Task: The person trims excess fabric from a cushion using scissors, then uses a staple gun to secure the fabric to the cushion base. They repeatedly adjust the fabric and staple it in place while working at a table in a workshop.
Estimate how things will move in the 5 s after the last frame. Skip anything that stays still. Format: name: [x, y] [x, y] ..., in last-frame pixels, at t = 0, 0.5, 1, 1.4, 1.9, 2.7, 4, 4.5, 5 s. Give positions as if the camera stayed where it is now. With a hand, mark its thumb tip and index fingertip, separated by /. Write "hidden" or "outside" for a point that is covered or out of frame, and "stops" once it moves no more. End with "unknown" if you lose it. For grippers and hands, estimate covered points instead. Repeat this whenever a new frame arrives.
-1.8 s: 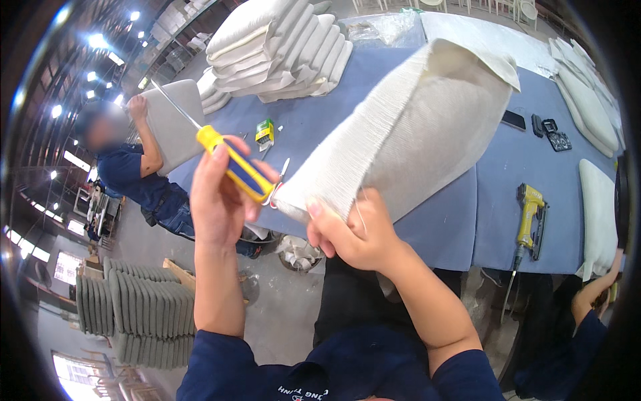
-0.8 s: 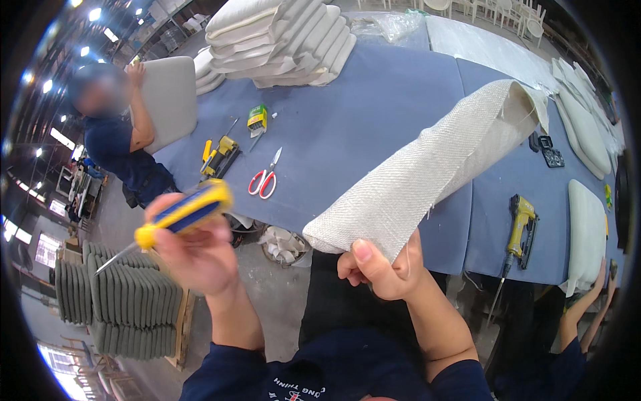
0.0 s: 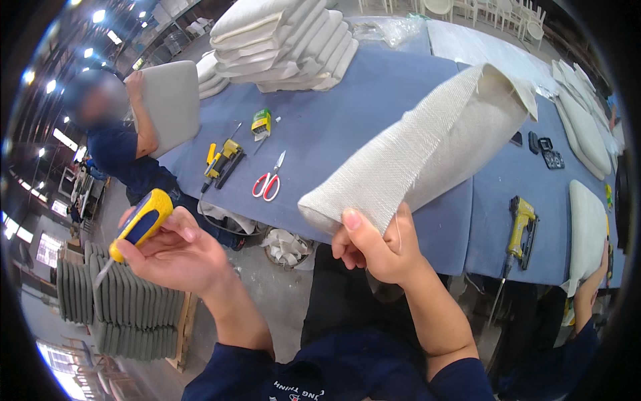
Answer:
yellow and blue screwdriver: [135, 233] [221, 240] [181, 244] [224, 153] [165, 110] [240, 115] [358, 118] stops
light grey fabric seat cushion: [426, 150] [422, 199] [415, 189] [417, 144] [414, 139] [422, 142] [415, 132] [399, 154] [395, 146]
yellow pneumatic staple gun: [521, 228] [521, 228] [521, 228] [521, 228] [521, 228] [521, 228] [521, 228] [527, 223] [499, 226]
left hand: [124, 253]/[146, 212] [208, 250]/[235, 216] [157, 246]/[184, 207] [259, 169]/[264, 149] [174, 102]/[202, 99] [255, 117]/[276, 132] [330, 165]/[340, 147] [336, 156]/[341, 136] [332, 159]/[335, 137]
right hand: [343, 211]/[338, 242] [382, 250]/[363, 249] [374, 235]/[359, 246] [329, 186]/[334, 230] [320, 189]/[329, 223] [337, 197]/[332, 223] [334, 198]/[329, 218] [516, 232]/[530, 215] [496, 218]/[498, 215]

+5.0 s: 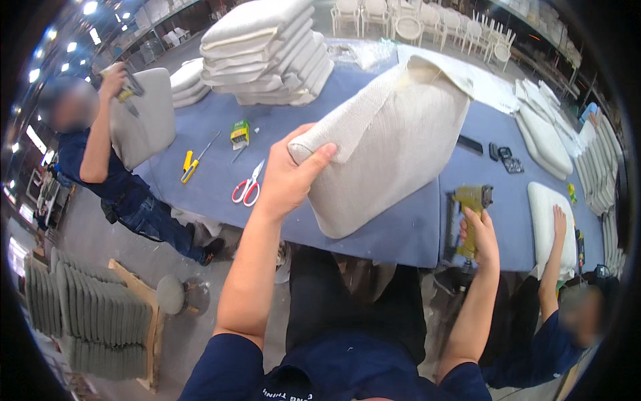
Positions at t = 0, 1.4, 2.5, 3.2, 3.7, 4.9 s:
light grey fabric seat cushion: [386, 140] [411, 157] [425, 177] [400, 162] [405, 168] [410, 173]
yellow pneumatic staple gun: [469, 216] [399, 251] [413, 276] [462, 239] [414, 270] [398, 271]
left hand: [335, 148]/[334, 133] [361, 189]/[354, 151] [354, 230]/[366, 179] [353, 182]/[341, 146] [350, 219]/[357, 165] [341, 228]/[359, 176]
right hand: [465, 210]/[466, 209] [361, 278]/[375, 244] [369, 294]/[377, 257] [451, 233]/[451, 230] [381, 273]/[383, 236] [366, 282]/[372, 238]

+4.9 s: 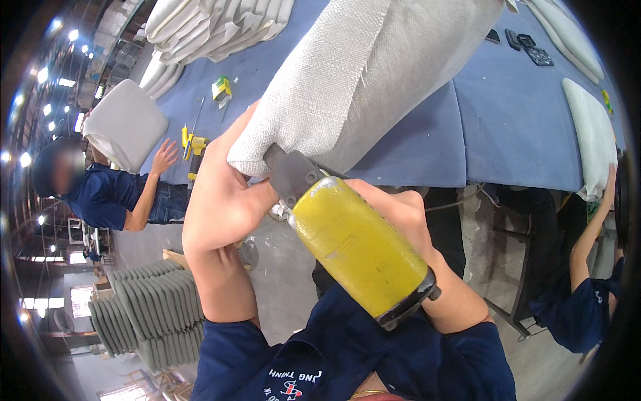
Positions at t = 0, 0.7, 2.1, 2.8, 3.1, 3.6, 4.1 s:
light grey fabric seat cushion: [366, 75] [353, 57] [449, 158] [397, 135] [396, 131] [402, 136] [395, 135]
yellow pneumatic staple gun: [351, 241] [384, 186] hidden [519, 135] [519, 145] stops
left hand: [286, 180]/[290, 105] [278, 160]/[269, 92] [366, 209]/[376, 152] [314, 166]/[302, 147] [306, 158]/[293, 140] [311, 99]/[296, 87] [293, 92]/[288, 95]
right hand: [330, 247]/[321, 187] [348, 212]/[351, 164] [507, 151]/[515, 140] [516, 146]/[519, 137] [490, 157]/[492, 144] [491, 157]/[493, 146] [484, 152]/[488, 144]

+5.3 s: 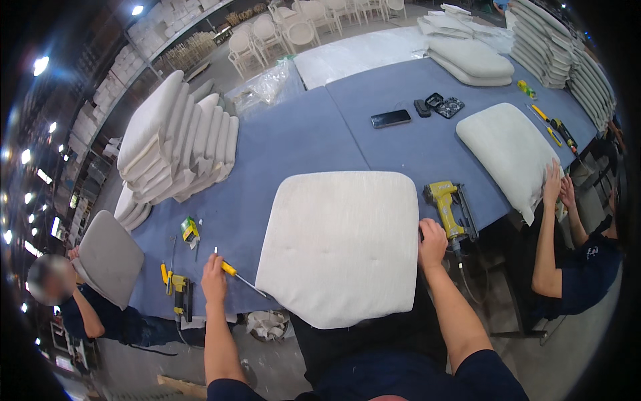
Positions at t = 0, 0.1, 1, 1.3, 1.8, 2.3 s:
yellow and blue screwdriver: [235, 274] [228, 279] [338, 302] [341, 296] [343, 294] [346, 306]
left hand: [222, 271]/[221, 259] [218, 276]/[214, 267] [325, 325]/[318, 312] [322, 317]/[319, 301] [323, 319]/[320, 302] [332, 328]/[329, 316]

